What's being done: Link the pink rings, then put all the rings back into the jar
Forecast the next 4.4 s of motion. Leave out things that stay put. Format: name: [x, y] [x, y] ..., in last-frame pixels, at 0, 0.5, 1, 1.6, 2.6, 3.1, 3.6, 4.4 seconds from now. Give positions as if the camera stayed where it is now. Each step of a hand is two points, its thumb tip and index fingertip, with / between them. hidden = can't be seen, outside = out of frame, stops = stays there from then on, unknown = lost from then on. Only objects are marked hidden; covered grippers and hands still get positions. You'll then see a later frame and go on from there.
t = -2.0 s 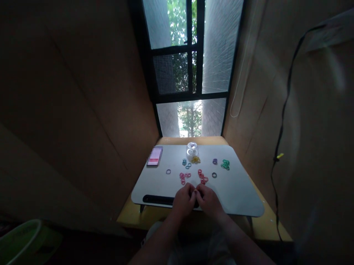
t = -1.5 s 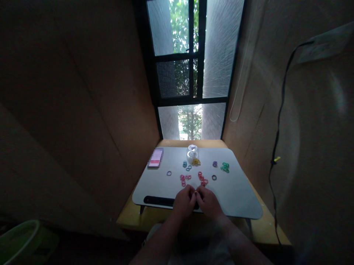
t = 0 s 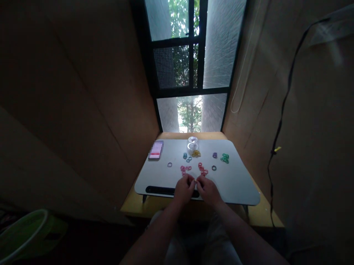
small yellow-orange ring: [196, 181] [196, 180] [195, 181] [196, 180] [196, 181] [196, 179] [197, 180] [204, 155]
right hand: [198, 182]/[197, 186] [198, 182]/[198, 186] [198, 183]/[197, 186] [198, 182]/[198, 186] [198, 182]/[197, 185] [198, 182]/[198, 184] [198, 181]/[199, 184] [204, 154]/[205, 155]

